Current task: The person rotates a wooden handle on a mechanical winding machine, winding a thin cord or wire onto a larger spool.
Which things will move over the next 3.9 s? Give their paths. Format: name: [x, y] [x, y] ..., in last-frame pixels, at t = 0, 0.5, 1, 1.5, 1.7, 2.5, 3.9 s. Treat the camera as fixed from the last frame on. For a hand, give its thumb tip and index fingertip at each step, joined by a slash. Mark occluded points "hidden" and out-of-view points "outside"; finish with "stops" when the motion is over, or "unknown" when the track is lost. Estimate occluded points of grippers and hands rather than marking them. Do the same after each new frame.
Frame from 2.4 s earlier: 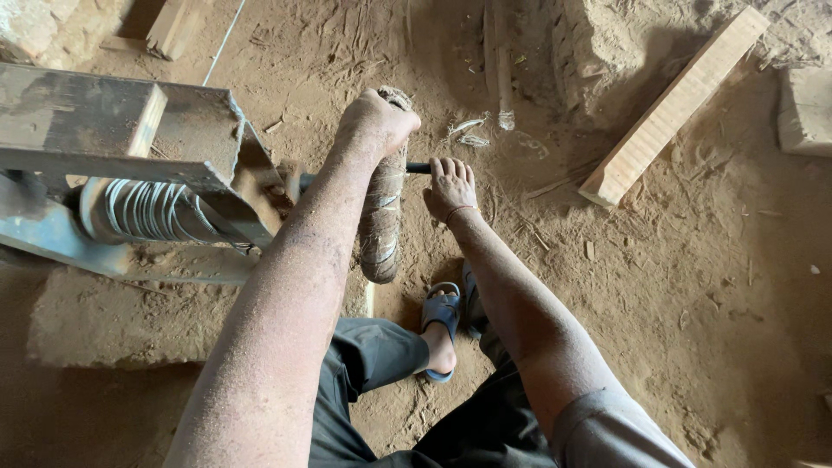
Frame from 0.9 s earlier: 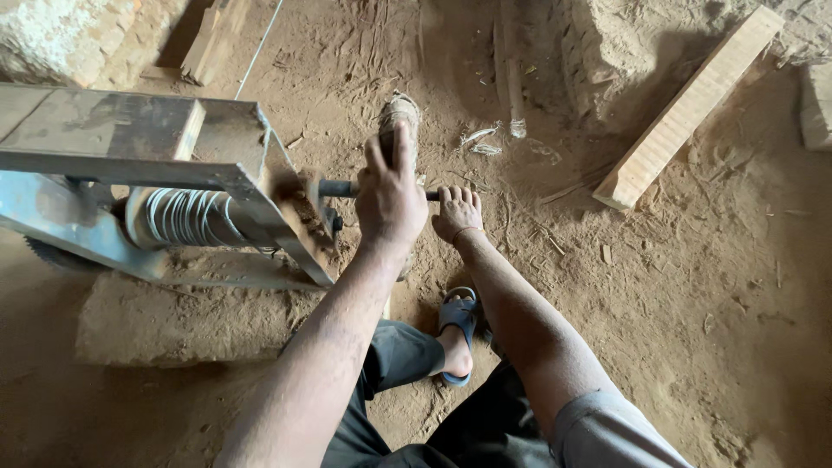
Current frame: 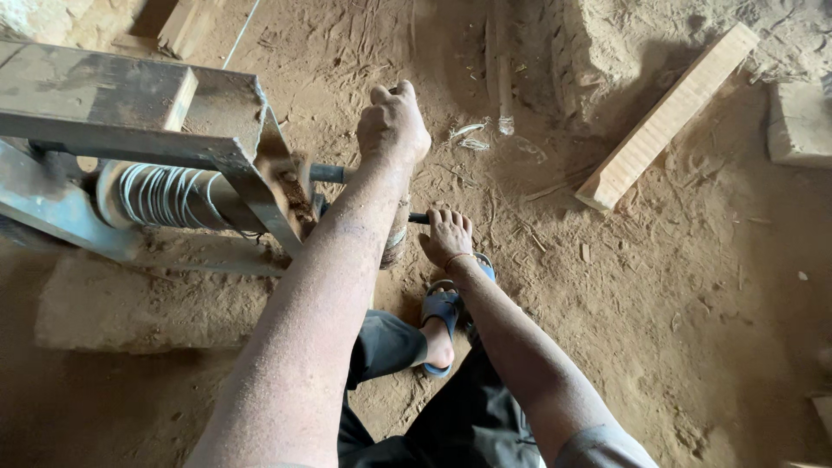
rope-wrapped handwheel with crank handle: [399, 214] [396, 202] [393, 196] [393, 193] [394, 192] [397, 120] [407, 206]
left hand: [409, 132]/[398, 92] [408, 121]/[399, 92] [405, 118]/[395, 113] [411, 114]/[400, 107] [412, 101]/[406, 92] [417, 174]/[412, 139] [421, 134]/[407, 117]
right hand: [422, 236]/[430, 213] [425, 238]/[430, 230] [426, 239]/[433, 240] [424, 241]/[440, 256] [423, 241]/[439, 255] [426, 238]/[437, 248] [435, 258]/[437, 258]

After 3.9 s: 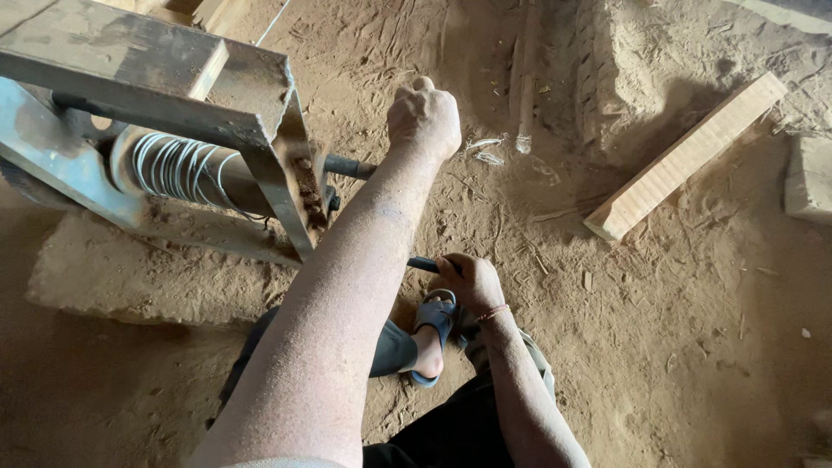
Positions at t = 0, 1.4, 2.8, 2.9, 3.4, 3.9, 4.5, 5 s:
rope-wrapped handwheel with crank handle: [419, 205] [425, 211] [429, 197] [428, 199] [427, 110] [416, 231] [422, 215] [423, 204]
left hand: [442, 135]/[430, 115] [443, 122]/[436, 115] [441, 111]/[438, 108] [441, 111]/[434, 107] [436, 174]/[434, 105] [432, 162]/[431, 92] [441, 140]/[428, 84] [438, 131]/[426, 84]
right hand: [439, 262]/[441, 262] [397, 290]/[413, 243] [402, 274]/[404, 241] [400, 273]/[401, 245] [391, 276]/[394, 247] [401, 264]/[400, 233] [405, 243]/[398, 239] [407, 235]/[398, 244]

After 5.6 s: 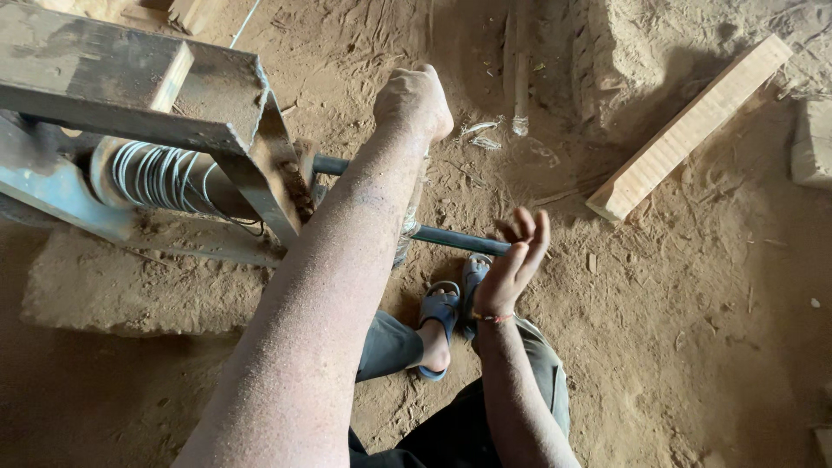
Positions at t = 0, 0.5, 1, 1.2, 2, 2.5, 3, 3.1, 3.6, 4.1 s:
rope-wrapped handwheel with crank handle: [415, 202] [415, 196] [414, 192] [414, 197] [411, 174] [392, 170] stops
left hand: [427, 122]/[409, 76] [425, 113]/[412, 101] [426, 116]/[416, 108] [427, 114]/[418, 106] [439, 103]/[417, 93] [351, 253]/[356, 221] [399, 269]/[376, 217] [399, 270]/[380, 223] [399, 268]/[377, 233] [397, 262]/[373, 231]
right hand: [527, 241]/[543, 210] [534, 204]/[535, 171] [513, 185]/[521, 166] [486, 195]/[497, 180] [442, 156]/[461, 187] [437, 154]/[457, 186] [429, 154]/[450, 179] [429, 151]/[448, 172] [440, 125]/[459, 151] [441, 110]/[462, 135]

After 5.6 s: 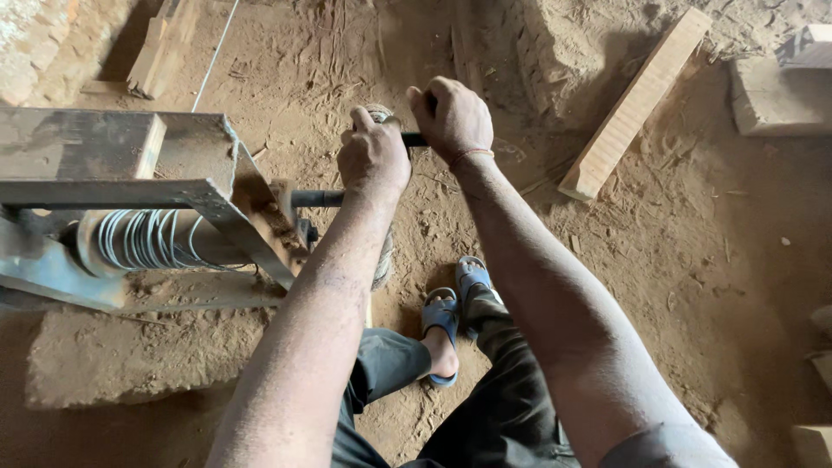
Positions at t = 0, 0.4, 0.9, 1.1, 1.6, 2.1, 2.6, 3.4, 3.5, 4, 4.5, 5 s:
rope-wrapped handwheel with crank handle: [386, 234] [394, 220] [395, 215] [394, 217] [394, 216] [394, 219] [387, 235] [379, 225] [381, 223] [388, 226] [382, 225] [395, 221]
left hand: [394, 138]/[379, 130] [398, 144]/[376, 125] [407, 147]/[377, 120] [408, 148]/[376, 119] [407, 147]/[377, 120] [418, 148]/[386, 124] [430, 147]/[385, 129] [426, 147]/[378, 129] [427, 146]/[380, 128] [427, 142]/[378, 128] [426, 147]/[380, 129] [424, 138]/[379, 126]
right hand: [413, 87]/[432, 105] [490, 318]/[502, 315] [508, 345]/[517, 337] [513, 348]/[522, 341] [521, 339]/[524, 334] [511, 360]/[524, 361] [544, 328]/[541, 335] [533, 387]/[530, 399] [539, 391]/[536, 404] [620, 422]/[615, 434] [573, 336]/[569, 342] [612, 391]/[605, 376]

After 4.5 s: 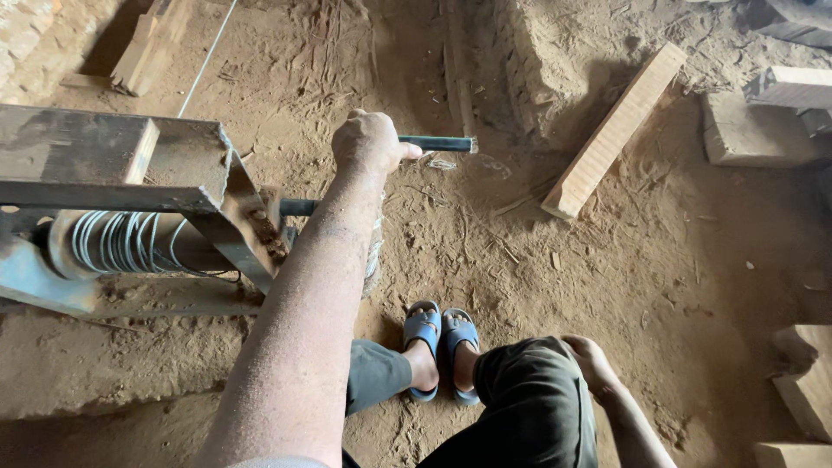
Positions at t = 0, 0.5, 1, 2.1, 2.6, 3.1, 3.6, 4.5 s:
rope-wrapped handwheel with crank handle: [376, 231] [388, 228] [384, 236] [377, 179] [370, 182] [373, 183] [374, 181] [376, 230]
left hand: [421, 157]/[376, 138] [419, 149]/[375, 135] [424, 158]/[379, 138] [397, 193]/[357, 137] [393, 227]/[353, 176] [400, 221]/[357, 159] [391, 205]/[359, 138] [391, 191]/[359, 119]
right hand: [558, 344]/[553, 350] [595, 399]/[588, 384] [553, 244]/[557, 232] [407, 135]/[410, 133] [401, 132]/[404, 134] [401, 134]/[404, 136] [402, 137]/[405, 134] [393, 258]/[380, 222]

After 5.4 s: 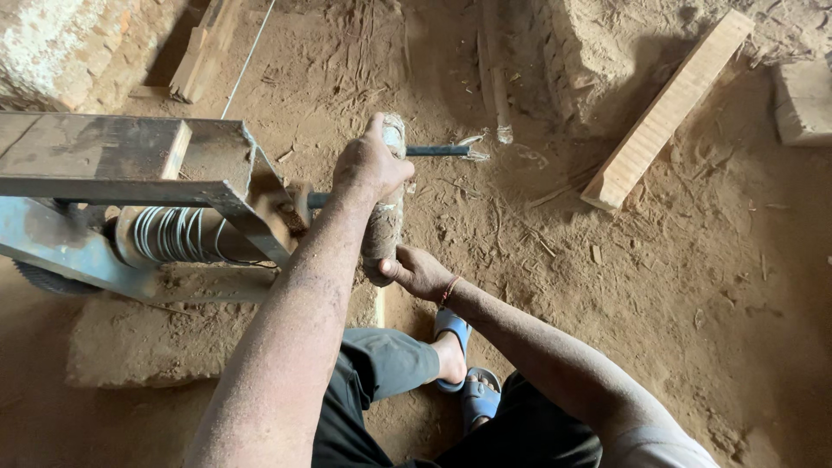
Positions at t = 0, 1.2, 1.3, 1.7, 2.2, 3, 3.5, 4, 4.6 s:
rope-wrapped handwheel with crank handle: [385, 212] [384, 203] [384, 203] [385, 203] [384, 204] [385, 204] [385, 205] [395, 179] [394, 197]
left hand: [401, 171]/[374, 113] [402, 159]/[379, 117] [403, 159]/[379, 114] [405, 155]/[385, 123] [405, 151]/[386, 127] [405, 146]/[390, 136] [408, 143]/[387, 132] [402, 182]/[366, 116] [397, 178]/[366, 112]
right hand: [382, 266]/[377, 258] [382, 267]/[375, 253] [382, 266]/[375, 252] [380, 259]/[381, 256] [381, 251]/[389, 264] [384, 244]/[383, 255] [381, 259]/[371, 262] [375, 258]/[369, 262] [375, 246]/[374, 259]

